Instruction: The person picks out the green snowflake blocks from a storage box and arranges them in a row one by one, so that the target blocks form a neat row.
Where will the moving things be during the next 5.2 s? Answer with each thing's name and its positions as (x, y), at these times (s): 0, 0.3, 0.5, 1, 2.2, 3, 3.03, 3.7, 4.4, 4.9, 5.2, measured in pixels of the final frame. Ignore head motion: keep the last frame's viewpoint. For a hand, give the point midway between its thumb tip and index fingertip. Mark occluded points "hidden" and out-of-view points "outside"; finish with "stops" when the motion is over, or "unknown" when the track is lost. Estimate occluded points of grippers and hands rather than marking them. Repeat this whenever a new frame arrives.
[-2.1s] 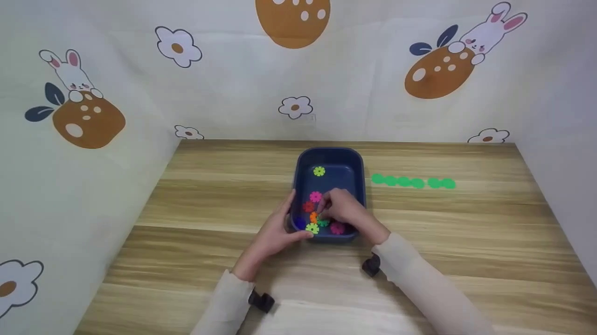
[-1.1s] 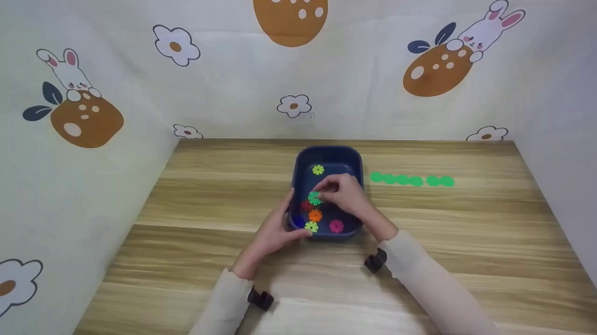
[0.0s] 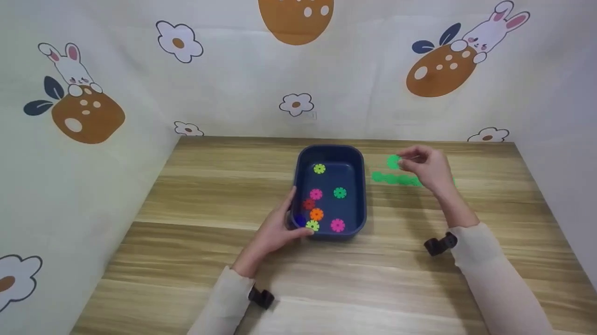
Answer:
green snowflake block: (394, 162) (416, 160) (432, 161) (459, 169) (460, 182) stops
green snowflake block: (340, 193) (340, 193) (340, 193) (340, 193) (340, 193) (340, 193) (340, 193) (340, 193) (327, 198) (322, 205) (320, 206)
right hand: (394, 160) (420, 159) (434, 161) (460, 170) (462, 184) (431, 162) (427, 161) (362, 164) (319, 187) (319, 207) (317, 206)

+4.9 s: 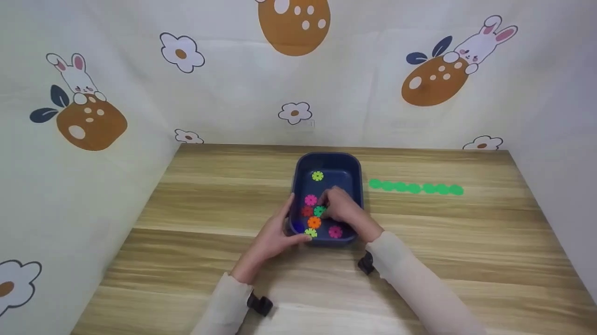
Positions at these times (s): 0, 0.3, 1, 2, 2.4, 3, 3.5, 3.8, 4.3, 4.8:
green snowflake block: (320, 211) (318, 213) (312, 208) (330, 182) (348, 171) (382, 163) (413, 162) (428, 163) (452, 169) (468, 176)
right hand: (317, 214) (316, 213) (311, 206) (330, 180) (349, 169) (382, 162) (414, 161) (431, 163) (453, 169) (469, 178)

